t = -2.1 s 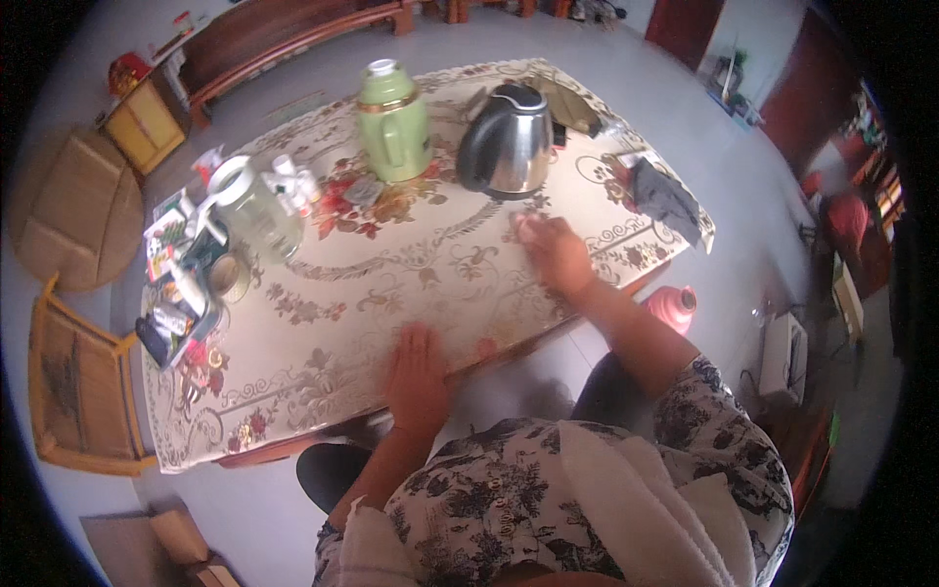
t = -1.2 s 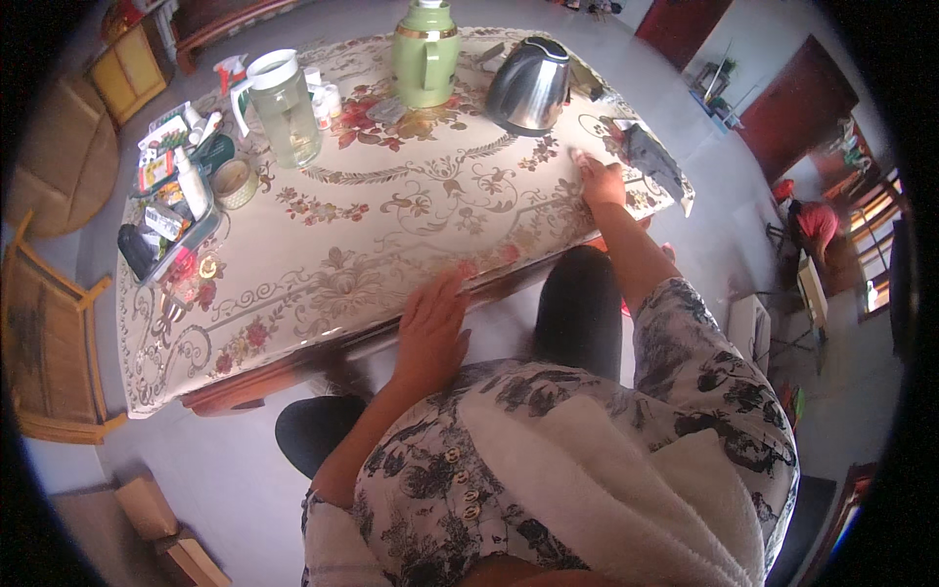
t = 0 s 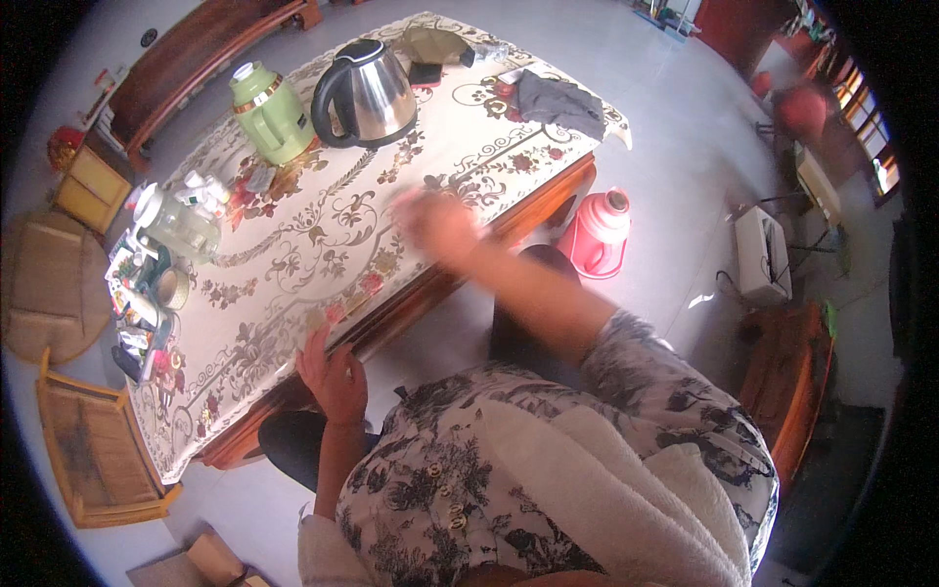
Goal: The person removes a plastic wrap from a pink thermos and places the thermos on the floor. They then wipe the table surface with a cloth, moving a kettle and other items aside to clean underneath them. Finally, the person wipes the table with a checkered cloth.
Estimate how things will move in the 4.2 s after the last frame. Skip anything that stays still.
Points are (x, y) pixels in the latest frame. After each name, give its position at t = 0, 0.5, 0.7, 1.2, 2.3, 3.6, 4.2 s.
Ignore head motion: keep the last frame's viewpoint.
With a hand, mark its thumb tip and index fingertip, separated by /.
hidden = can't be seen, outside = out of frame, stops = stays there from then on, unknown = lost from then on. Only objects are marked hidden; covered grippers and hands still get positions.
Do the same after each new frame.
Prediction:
pink checkered cloth: (411, 210) (472, 128) (419, 159) (303, 294) (188, 394) (155, 419) (249, 293)
left hand: (347, 357)/(348, 348) (347, 358)/(347, 351) (350, 357)/(351, 350) (346, 402)/(351, 397) (232, 382)/(208, 378) (147, 426)/(149, 403) (254, 294)/(236, 268)
right hand: (411, 217)/(411, 214) (462, 157)/(478, 134) (418, 158)/(432, 156) (301, 274)/(281, 270) (442, 212)/(431, 179) (453, 211)/(435, 187) (440, 211)/(424, 187)

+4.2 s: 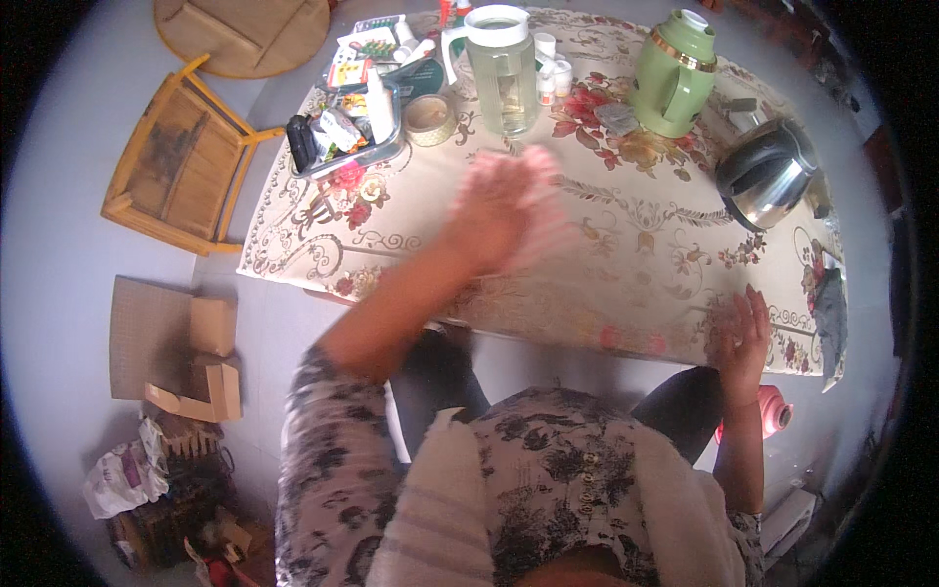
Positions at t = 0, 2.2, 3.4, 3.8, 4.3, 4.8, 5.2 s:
pink checkered cloth: (516, 203) (682, 232) (705, 298) (791, 249) (784, 306) (573, 284) (529, 277)
dark gray cloth: (830, 316) (830, 316) (830, 316) (830, 316) (830, 316) (827, 321) (657, 290)
left hand: (521, 208)/(524, 166) (692, 240)/(708, 211) (701, 294)/(721, 259) (791, 253)/(796, 222) (777, 322)/(791, 292) (591, 299)/(584, 244) (522, 309)/(537, 253)
right hand: (728, 325)/(737, 294) (708, 376)/(714, 354) (762, 411)/(761, 403) (765, 415)/(770, 407) (754, 392)/(760, 380) (810, 303)/(826, 298) (612, 305)/(630, 271)

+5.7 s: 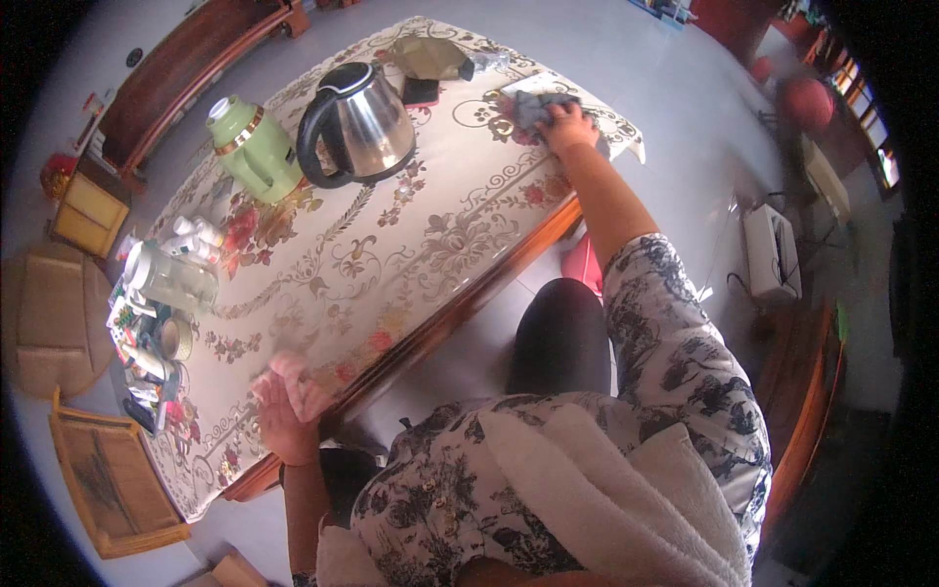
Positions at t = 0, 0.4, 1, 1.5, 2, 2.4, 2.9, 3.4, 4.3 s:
dark gray cloth: (546, 113) (348, 276) (574, 130) (517, 133) (508, 140) (502, 138) (516, 126) (507, 139) (277, 298)
left hand: (308, 391)/(282, 372) (311, 390)/(285, 373) (305, 390)/(282, 374) (307, 389)/(289, 371) (308, 394)/(287, 383) (309, 389)/(285, 378) (300, 388)/(278, 373) (314, 390)/(283, 367) (361, 358)/(339, 328)
right hand: (525, 129)/(537, 110) (320, 323)/(320, 295) (570, 128)/(570, 116) (509, 136)/(512, 105) (499, 148)/(501, 117) (502, 144)/(505, 119) (507, 133)/(512, 106) (492, 151)/(505, 120) (267, 319)/(247, 307)

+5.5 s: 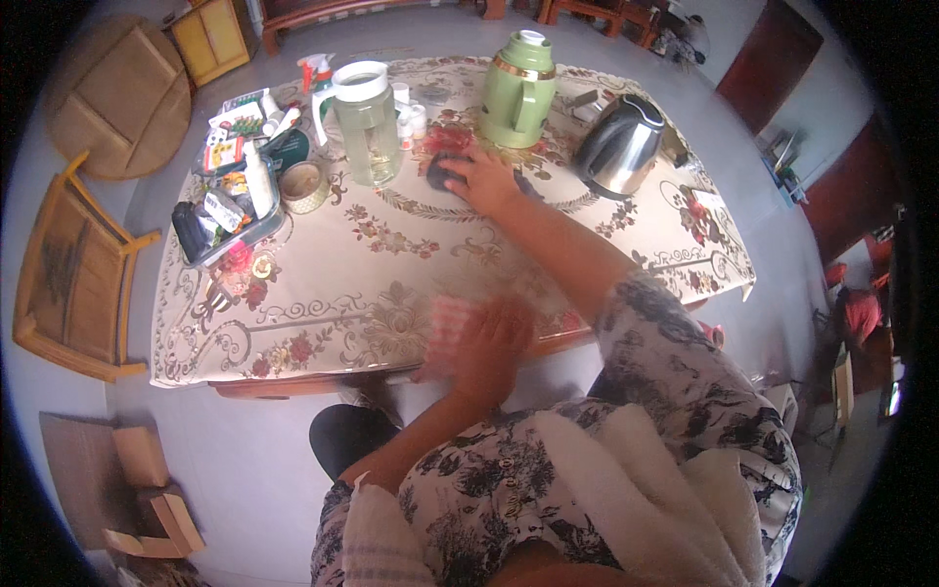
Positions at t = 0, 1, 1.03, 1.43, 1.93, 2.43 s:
dark gray cloth: (467, 173) (484, 223) (476, 195) (450, 175) (525, 272) (445, 154)
right hand: (452, 188)/(446, 166) (471, 226)/(466, 205) (463, 206)/(459, 187) (444, 186)/(444, 168) (513, 279)/(508, 256) (434, 165)/(435, 149)

